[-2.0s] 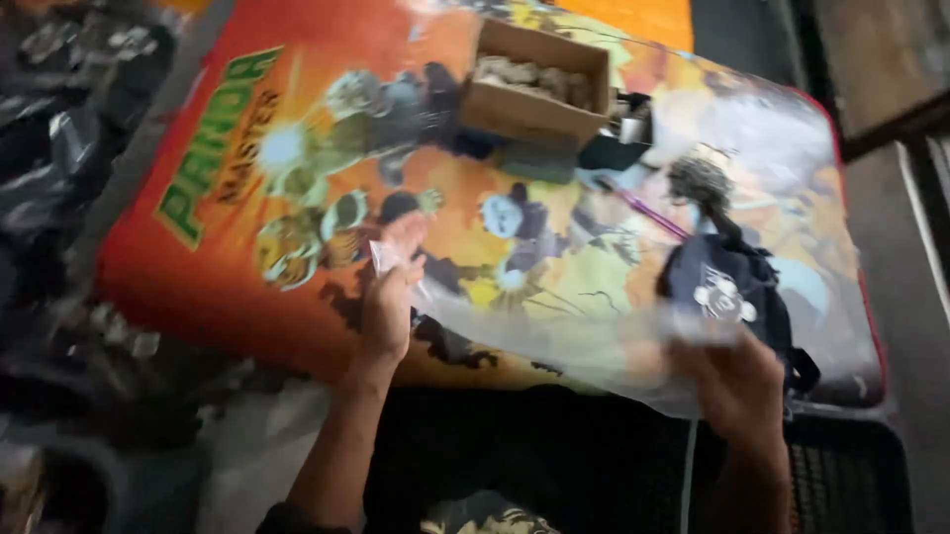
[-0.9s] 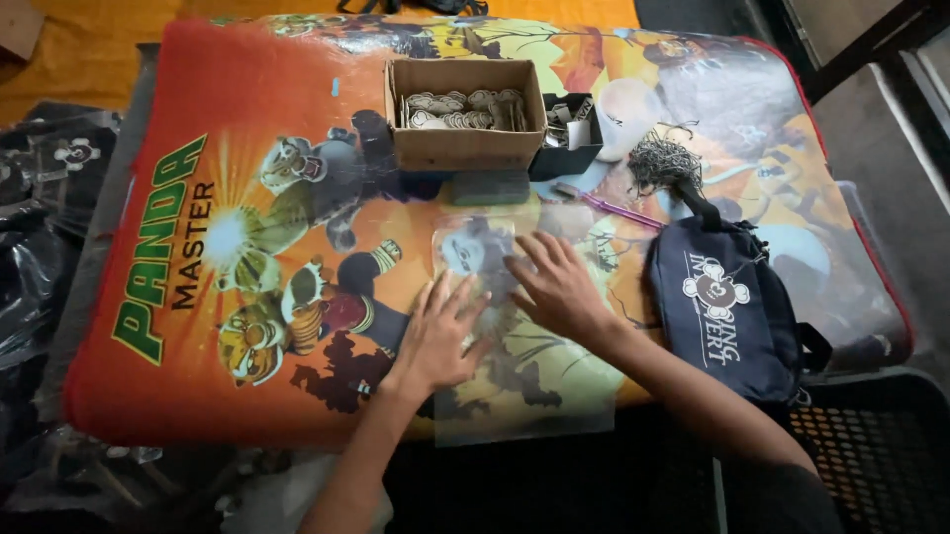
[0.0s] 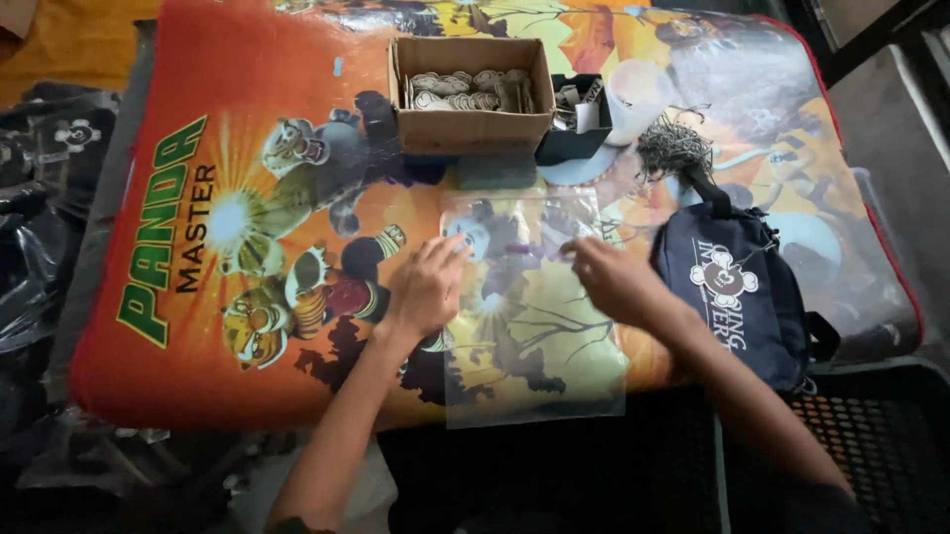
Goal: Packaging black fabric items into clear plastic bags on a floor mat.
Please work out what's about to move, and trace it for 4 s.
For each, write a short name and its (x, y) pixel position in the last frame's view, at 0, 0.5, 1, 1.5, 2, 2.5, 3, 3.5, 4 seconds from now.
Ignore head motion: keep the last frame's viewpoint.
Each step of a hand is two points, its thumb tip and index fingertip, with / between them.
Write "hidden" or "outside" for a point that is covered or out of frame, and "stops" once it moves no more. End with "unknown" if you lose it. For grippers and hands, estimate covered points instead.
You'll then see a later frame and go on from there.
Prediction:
clear plastic bag: (531, 309) (528, 304) (517, 302) (534, 294) (533, 288) (553, 281) (537, 274) (532, 269) (537, 266)
purple toothbrush: (546, 252) (478, 422) (506, 337) (539, 199) (496, 145) (558, 121) (548, 70) (488, 57) (534, 63)
cardboard box of tags: (471, 95) (471, 95) (471, 95) (471, 95) (466, 82) (460, 63) (460, 63) (448, 50) (446, 54)
small black box of labels: (574, 117) (574, 117) (574, 117) (574, 117) (574, 117) (575, 103) (567, 66) (554, 73) (554, 73)
gray rectangular block: (496, 171) (496, 171) (496, 171) (496, 171) (488, 154) (490, 137) stops
left hand: (459, 270)/(472, 250) (464, 275)/(462, 230) (453, 252)/(466, 226) (461, 259)/(468, 221) (471, 234)/(476, 189) (467, 215)/(468, 168) stops
right hand: (576, 273)/(562, 253) (536, 430)/(518, 430) (527, 371)/(516, 345) (536, 243)/(555, 225) (505, 177)/(525, 152) (570, 153)/(578, 133) (549, 105)/(562, 58) (499, 99)/(510, 70) (547, 99)/(551, 85)

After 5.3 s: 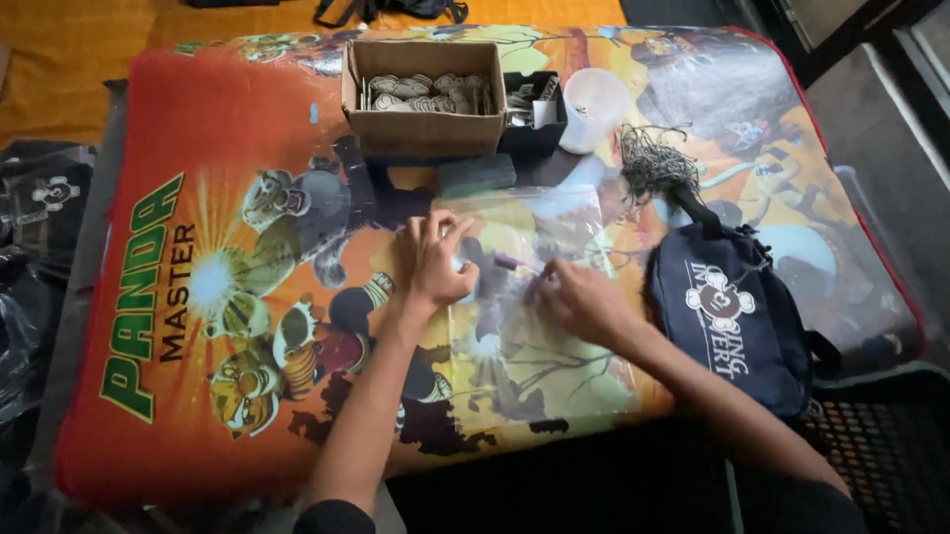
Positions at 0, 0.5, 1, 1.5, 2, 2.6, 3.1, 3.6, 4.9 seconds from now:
clear plastic bag: (534, 304) (546, 318) stops
purple toothbrush: (527, 268) (553, 282) (507, 322) (511, 346) (511, 317) (538, 238) (606, 222) (611, 262) (587, 420)
left hand: (468, 270)/(472, 222) (460, 262)/(465, 213) (466, 299)/(480, 262) (467, 300)/(480, 262) (466, 336)/(464, 283) (467, 342)/(479, 297) (471, 346)/(484, 299) (472, 345)/(483, 298) (475, 346)/(486, 292)
right hand: (544, 299)/(545, 280) (548, 323)/(559, 287) (537, 362)/(516, 327) (537, 365)/(524, 355) (537, 330)/(525, 318) (553, 260)/(545, 238) (617, 248)/(614, 225) (619, 294)/(615, 279) (607, 452)/(596, 435)

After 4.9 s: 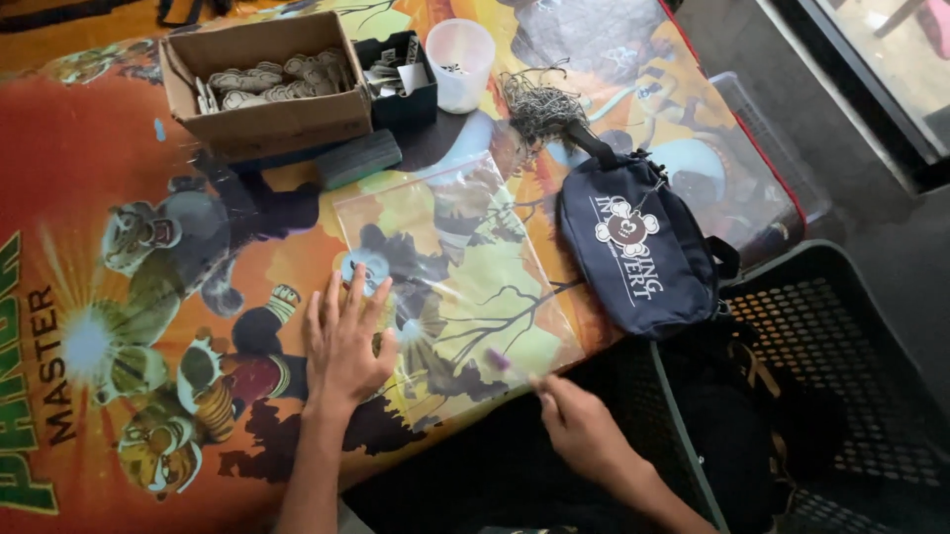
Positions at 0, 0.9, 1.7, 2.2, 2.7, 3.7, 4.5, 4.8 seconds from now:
purple toothbrush: (520, 374) (542, 383) (468, 382) (436, 415) (437, 397) (407, 215) (435, 209) (422, 301)
left hand: (390, 333)/(388, 275) (390, 333)/(389, 277) (383, 332)/(381, 278) (381, 334)/(378, 279) (374, 328)/(380, 285) (391, 354)/(379, 295) stops
right hand: (543, 399)/(531, 385) (565, 412)/(555, 390) (512, 400)/(488, 382) (476, 421)/(449, 410) (464, 395)/(447, 394) (430, 227)/(419, 215) (452, 227)/(440, 214) (448, 321)/(439, 310)

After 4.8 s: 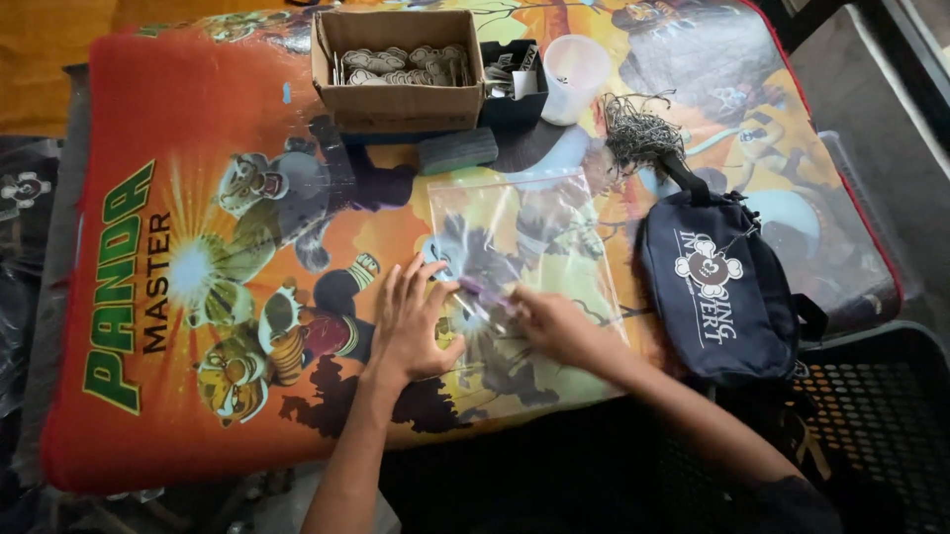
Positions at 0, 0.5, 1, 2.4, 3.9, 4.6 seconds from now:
clear plastic bag: (527, 292) (529, 297) (527, 295) (544, 328) (523, 300) (523, 297)
purple toothbrush: (493, 298) (499, 353) (497, 389) (667, 332) (534, 231) (466, 188)
left hand: (456, 338)/(456, 288) (446, 318)/(456, 272) (458, 319)/(462, 278) (511, 377)/(509, 377) (450, 277)/(442, 231) (451, 275)/(439, 238)
right hand: (514, 323)/(506, 310) (514, 392)/(510, 363) (531, 407)/(516, 393) (672, 363)/(674, 359) (551, 275)/(553, 247) (486, 206)/(485, 197)

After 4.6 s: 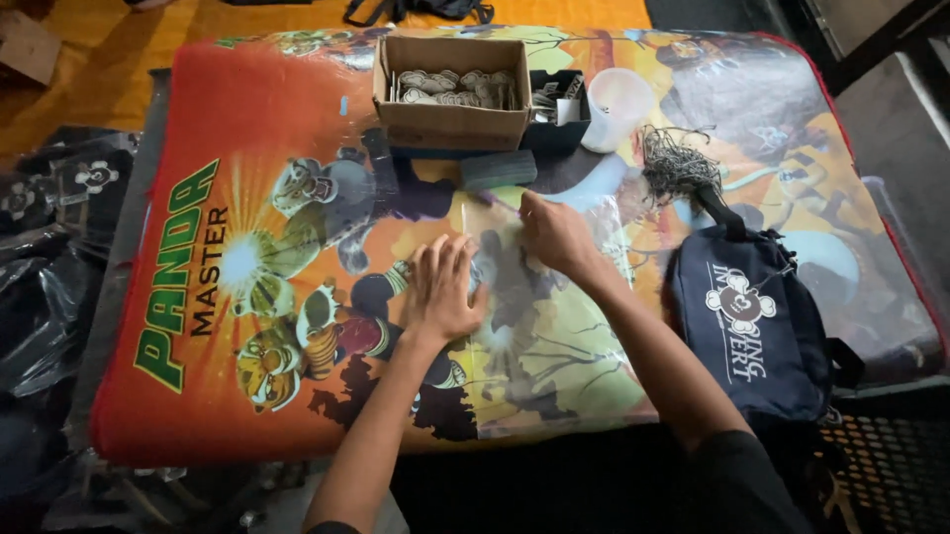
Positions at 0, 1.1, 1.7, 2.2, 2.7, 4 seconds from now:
purple toothbrush: (505, 205) (571, 253) (579, 301) (655, 332) (609, 408) (543, 405)
right hand: (523, 223)/(523, 215) (578, 275)/(579, 263) (597, 334)/(596, 321) (667, 372)/(667, 368) (631, 445)/(629, 444) (577, 427)/(571, 418)

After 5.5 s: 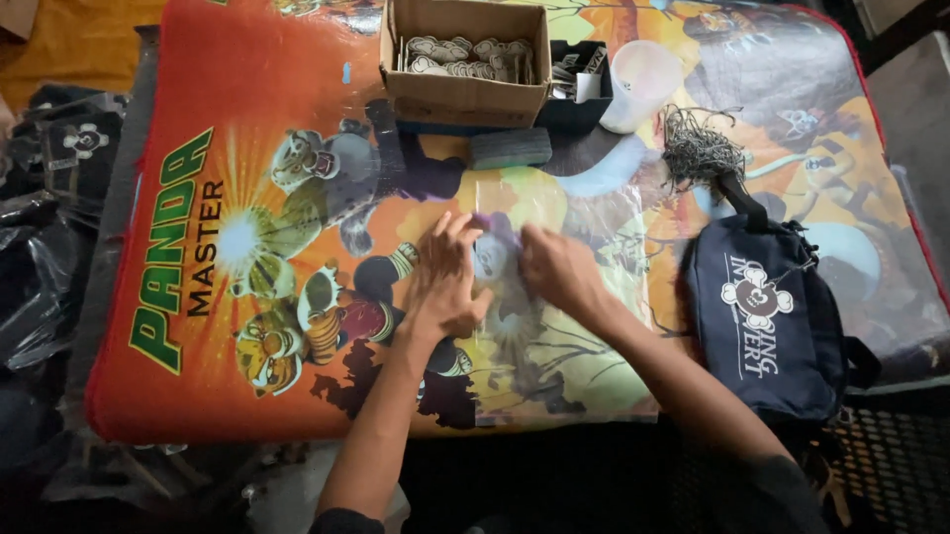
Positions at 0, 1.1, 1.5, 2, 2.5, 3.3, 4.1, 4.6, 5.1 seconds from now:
purple toothbrush: (502, 233) (537, 276) (582, 259) (562, 310) (496, 353) (524, 387) (586, 245) (623, 159) (623, 159)
left hand: (481, 295)/(480, 237) (485, 278)/(489, 250) (485, 285)/(489, 246) (482, 286)/(488, 249) (477, 273)/(487, 251) (501, 285)/(489, 249) (504, 281)/(500, 251) (560, 423)/(567, 392) (578, 396)/(572, 378)
right hand: (523, 260)/(525, 250) (547, 303)/(545, 289) (591, 290)/(591, 278) (571, 345)/(571, 335) (523, 385)/(511, 363) (545, 423)/(543, 415) (631, 386)/(630, 370) (614, 231)/(617, 206) (599, 339)/(606, 294)

